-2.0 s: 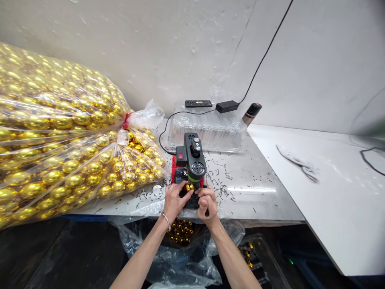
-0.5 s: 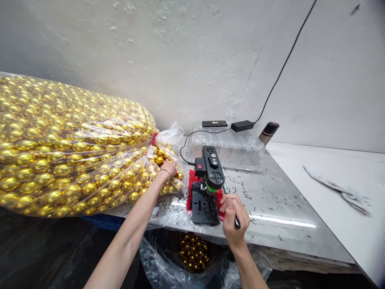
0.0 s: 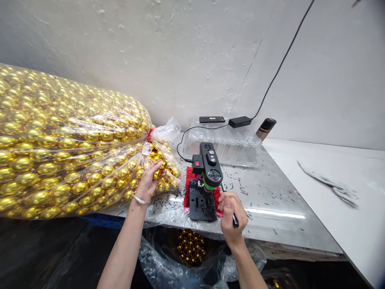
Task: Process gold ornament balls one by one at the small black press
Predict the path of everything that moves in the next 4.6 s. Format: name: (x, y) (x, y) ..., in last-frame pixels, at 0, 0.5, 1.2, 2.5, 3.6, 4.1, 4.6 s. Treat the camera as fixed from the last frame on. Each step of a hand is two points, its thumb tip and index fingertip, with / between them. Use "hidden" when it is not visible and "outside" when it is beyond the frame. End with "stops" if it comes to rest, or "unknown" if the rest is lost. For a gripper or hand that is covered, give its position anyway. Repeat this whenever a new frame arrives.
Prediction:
gold ornament ball: (162, 165) (190, 196) (199, 197) (203, 199) hidden hidden hidden
gold ornament ball: (156, 174) (182, 207) hidden hidden (197, 200) (199, 196) (203, 198)
left hand: (163, 163)/(164, 162) (187, 192)/(190, 186) (202, 198)/(199, 190) (206, 203)/(203, 194) (197, 196)/(198, 192) (202, 197)/(198, 189) (206, 203)/(204, 194)

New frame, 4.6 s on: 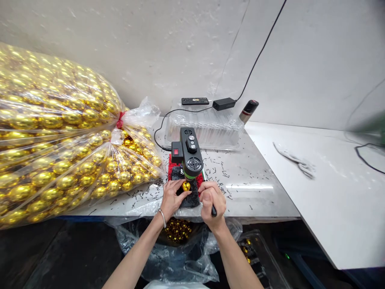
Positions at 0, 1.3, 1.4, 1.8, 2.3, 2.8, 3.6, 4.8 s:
black press lever handle: (214, 210) (221, 203) (220, 202) (215, 208) stops
gold ornament ball: (186, 185) (185, 187) (185, 197) hidden hidden hidden hidden hidden
gold ornament ball: hidden hidden hidden hidden hidden (133, 149) (166, 185) (176, 185)
gold ornament ball: hidden hidden hidden hidden hidden (134, 160) (159, 200) hidden
left hand: (189, 190)/(187, 181) (189, 191)/(186, 182) (189, 203)/(186, 191) (164, 191)/(168, 183) (155, 163)/(154, 153) (133, 141)/(141, 146) (164, 182)/(167, 176) (180, 187)/(178, 181)
right hand: (206, 194)/(199, 204) (210, 185)/(205, 199) (211, 184)/(206, 198) (208, 190)/(203, 202) stops

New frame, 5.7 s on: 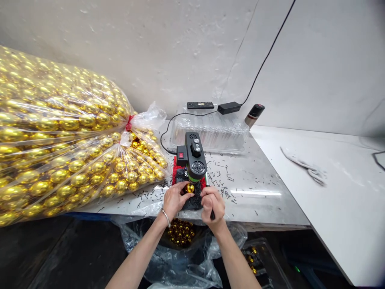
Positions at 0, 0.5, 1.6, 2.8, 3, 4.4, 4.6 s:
black press lever handle: (212, 214) (206, 213) (218, 211) (217, 212) (212, 213) (218, 208) (219, 209)
gold ornament ball: hidden hidden (176, 213) (190, 187) (190, 188) hidden hidden
left hand: (192, 192)/(190, 183) (192, 192)/(191, 184) (181, 215)/(182, 201) (193, 192)/(191, 183) (193, 192)/(191, 183) (164, 189)/(168, 184) (156, 157)/(157, 159)
right hand: (208, 199)/(202, 206) (205, 203)/(199, 207) (212, 192)/(204, 204) (210, 196)/(204, 205) (208, 199)/(201, 205) (211, 190)/(206, 202) (212, 192)/(206, 203)

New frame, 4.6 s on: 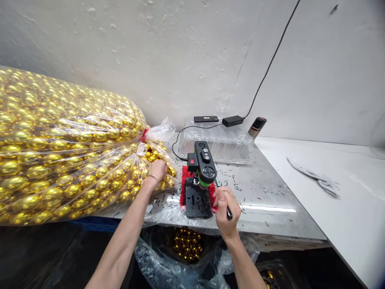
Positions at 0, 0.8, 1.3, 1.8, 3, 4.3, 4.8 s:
black press lever handle: (229, 213) (227, 212) (227, 213) (227, 214) (234, 206) (221, 218) (219, 219)
gold ornament ball: hidden hidden hidden (171, 179) (190, 192) (199, 196) (199, 196)
gold ornament ball: hidden hidden hidden (168, 191) (183, 204) hidden hidden
left hand: (167, 166)/(167, 168) (176, 166)/(174, 163) (167, 152)/(167, 156) (169, 171)/(178, 177) (193, 192)/(190, 187) (201, 199)/(199, 192) (201, 199)/(199, 191)
right hand: (221, 196)/(216, 208) (221, 197)/(217, 209) (221, 197)/(216, 209) (221, 198)/(215, 209) (223, 188)/(220, 202) (217, 207)/(211, 212) (217, 206)/(211, 212)

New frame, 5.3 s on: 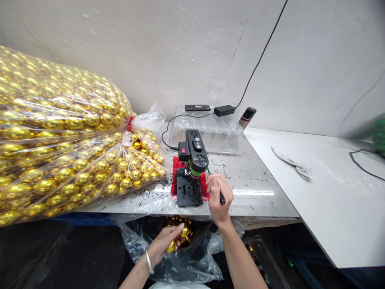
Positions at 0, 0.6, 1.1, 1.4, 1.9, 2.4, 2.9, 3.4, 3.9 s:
black press lever handle: (221, 197) (220, 199) (220, 200) (219, 201) (212, 206) (221, 198) (220, 200) stops
gold ornament ball: (171, 246) (178, 193) (186, 184) (189, 185) (190, 186) (189, 185) hidden hidden hidden
left hand: (185, 223)/(183, 236) (180, 187)/(183, 187) (189, 185)/(186, 179) (192, 189)/(190, 181) (192, 189)/(190, 181) (192, 188)/(190, 180) (182, 218)/(182, 209) (165, 166)/(162, 163) (167, 162)/(164, 161)
right hand: (214, 181)/(208, 194) (213, 184)/(207, 195) (211, 184)/(207, 194) (211, 185)/(206, 194) (209, 195)/(202, 199) (215, 183)/(209, 194) (213, 183)/(208, 194) stops

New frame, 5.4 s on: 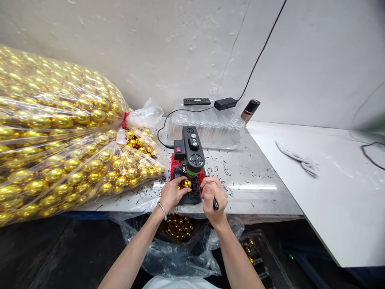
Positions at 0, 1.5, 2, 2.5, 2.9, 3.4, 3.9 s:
black press lever handle: (215, 204) (218, 200) (216, 201) (216, 203) (216, 204) (209, 206) (221, 196)
gold ornament ball: (187, 184) (184, 231) hidden hidden hidden hidden hidden
gold ornament ball: hidden (172, 244) (175, 193) (185, 184) (188, 184) (189, 183) (185, 185)
left hand: (189, 188)/(188, 179) (182, 224)/(183, 235) (177, 191)/(179, 187) (188, 186)/(186, 178) (190, 187)/(188, 179) (190, 187)/(189, 180) (188, 190)/(185, 181)
right hand: (208, 187)/(203, 199) (210, 184)/(205, 196) (209, 184)/(204, 196) (208, 187)/(202, 198) (208, 188)/(202, 196) (207, 195)/(199, 199) (212, 180)/(207, 194)

